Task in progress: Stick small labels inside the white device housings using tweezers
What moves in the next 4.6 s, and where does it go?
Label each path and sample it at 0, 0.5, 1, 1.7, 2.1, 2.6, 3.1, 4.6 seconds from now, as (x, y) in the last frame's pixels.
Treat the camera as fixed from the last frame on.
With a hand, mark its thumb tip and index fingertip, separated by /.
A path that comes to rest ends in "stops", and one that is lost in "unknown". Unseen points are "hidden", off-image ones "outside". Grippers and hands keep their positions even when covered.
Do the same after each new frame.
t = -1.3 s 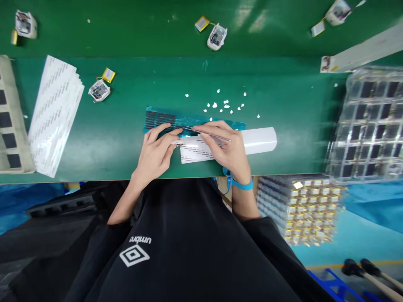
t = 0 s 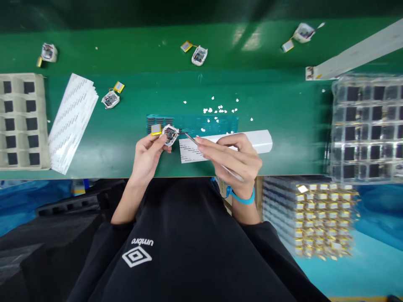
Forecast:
metal tweezers: (213, 156) (201, 167) (200, 161) (223, 155) (235, 155) (231, 147) (205, 156) (198, 155)
white device housing with yellow battery: (170, 135) (169, 133) (170, 128) (157, 89) (102, 65) stops
white device housing with yellow battery: (200, 55) (200, 55) (200, 55) (200, 55) (183, 54) (187, 95) (183, 139) (178, 148)
left hand: (170, 133)/(168, 136) (174, 135)/(168, 136) (176, 130)/(171, 134) (163, 97)/(151, 89) (179, 68)/(176, 56) (195, 91)/(183, 84) (195, 136)/(183, 131) (189, 143)/(185, 138)
right hand: (204, 150)/(197, 145) (193, 158)/(179, 160) (193, 153)/(181, 150) (218, 149)/(212, 143) (222, 153)/(211, 149) (221, 138)/(215, 130) (195, 138)/(191, 136) (203, 138)/(187, 130)

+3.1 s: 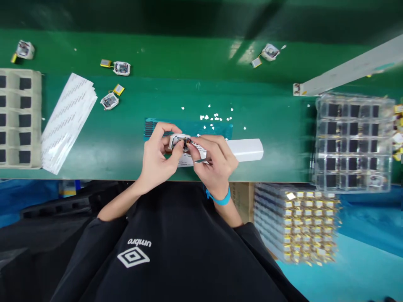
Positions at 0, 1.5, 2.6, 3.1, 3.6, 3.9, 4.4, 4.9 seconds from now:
metal tweezers: (200, 160) (193, 159) (188, 164) (202, 163) (238, 157) (257, 154) (256, 160) (280, 157)
white device housing with yellow battery: (180, 143) (174, 152) (167, 149) (173, 153) (208, 159) (215, 155) (227, 159) (235, 157)
left hand: (191, 141)/(180, 135) (185, 147)/(181, 142) (174, 145)/(172, 146) (179, 149)/(174, 153) (208, 159)/(212, 157) (209, 155)/(214, 151) (213, 161)/(220, 157) (229, 159)/(232, 153)
right hand: (191, 143)/(187, 140) (199, 142)/(184, 134) (185, 147)/(173, 141) (186, 148)/(176, 145) unknown

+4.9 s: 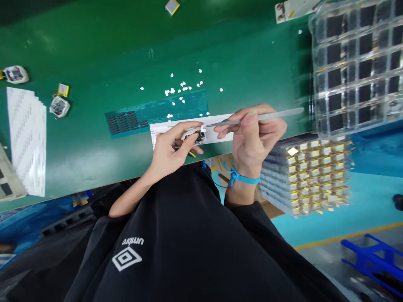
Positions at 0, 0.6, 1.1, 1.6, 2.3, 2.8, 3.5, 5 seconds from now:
metal tweezers: (252, 118) (228, 120) (219, 127) (192, 125) (166, 123) (164, 115) (166, 163) (178, 161)
white device housing with yellow battery: (194, 136) (183, 136) (177, 136) (146, 137) (141, 136) (124, 158) (131, 127) (140, 131)
left hand: (198, 137)/(202, 129) (195, 149)/(196, 126) (184, 139)/(188, 126) (148, 139)/(155, 131) (141, 138)/(150, 136) (120, 146)/(131, 146) (131, 129)/(123, 136) (142, 132)/(139, 134)
right hand: (243, 115)/(222, 122) (211, 117)/(201, 130) (203, 123)/(193, 131) (176, 124)/(167, 122) (152, 125)/(144, 123) (154, 115)/(139, 107) (153, 152)/(130, 158) (165, 154)/(148, 147)

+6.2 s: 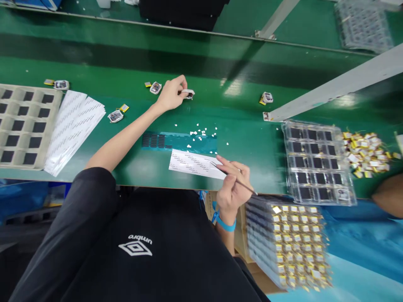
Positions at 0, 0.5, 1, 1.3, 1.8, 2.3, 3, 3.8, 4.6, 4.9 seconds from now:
metal tweezers: (234, 178) (196, 153) (187, 169) (196, 163) (193, 175) (202, 161) (184, 172) (188, 171) (194, 161) (197, 160)
white device housing with yellow battery: (188, 94) (173, 146) (169, 150) (171, 154) (173, 164) (168, 162) (171, 163) (170, 165) (175, 165) (181, 167)
left hand: (190, 96)/(182, 89) (185, 146)/(183, 148) (175, 150)/(180, 147) (178, 154)/(180, 155) (184, 165)/(183, 167) (176, 166)/(178, 165) (172, 166)/(176, 162) (174, 166)/(173, 166) (180, 171)/(181, 163) (185, 171)/(185, 164)
right hand: (225, 171)/(213, 165) (182, 145)/(182, 145) (180, 156)/(174, 152) (187, 154)/(180, 154) (190, 167)/(180, 162) (196, 154)/(189, 147) (189, 162)/(181, 160) (181, 167)/(173, 162) (177, 163)/(179, 166) (187, 160)/(185, 170)

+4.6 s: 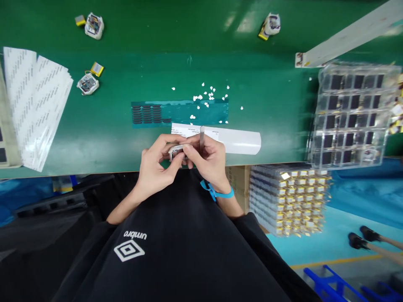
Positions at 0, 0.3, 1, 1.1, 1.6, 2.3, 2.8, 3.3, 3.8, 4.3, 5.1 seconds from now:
metal tweezers: (202, 139) (206, 137) (257, 135) (254, 136) (252, 130) (281, 132) (260, 133) (255, 132) (252, 131) (253, 132) (199, 131)
white device housing with yellow battery: (178, 153) (184, 153) (205, 142) (204, 143) (207, 141) (211, 137) (212, 140) (208, 139) (207, 139) (206, 140) (162, 136)
left hand: (184, 153)/(184, 143) (190, 153)/(190, 144) (209, 142)/(214, 140) (207, 141)/(212, 138) (209, 141)/(213, 136) (218, 138)/(222, 130) (222, 153)/(225, 131) (218, 152)/(221, 129) (217, 150)/(220, 129) (215, 151)/(220, 130) (162, 136)/(170, 132)
right hand: (180, 146)/(181, 147) (193, 139)/(190, 150) (266, 130)/(240, 134) (256, 130)/(239, 133) (250, 123)/(231, 129) (282, 127)/(255, 129) (255, 126)/(234, 133) (249, 126)/(230, 132) (249, 123)/(228, 134) (244, 126)/(227, 132) (185, 129)/(177, 124)

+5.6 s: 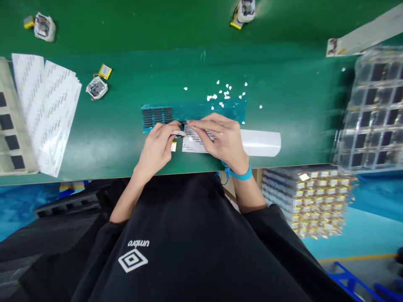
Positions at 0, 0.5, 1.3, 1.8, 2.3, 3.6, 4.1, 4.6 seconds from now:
metal tweezers: (205, 128) (230, 124) (262, 149) (232, 176) (225, 180) hidden hidden hidden
white device housing with yellow battery: (178, 134) (182, 141) (186, 128) (179, 128) (183, 130) (182, 134) hidden hidden
white device housing with yellow battery: (246, 10) (246, 10) (246, 10) (246, 10) (246, 10) (246, 10) (246, 10) (198, 6)
left hand: (173, 135)/(182, 135) (179, 137)/(184, 138) (184, 128)/(188, 127) (192, 131)/(179, 137) (194, 132)/(181, 140) (210, 144)/(191, 136) (132, 24)/outside (195, 12)/outside
right hand: (193, 129)/(183, 125) (223, 119)/(212, 115) (247, 139)/(255, 139) (220, 166)/(204, 168) (211, 163)/(204, 164) unknown

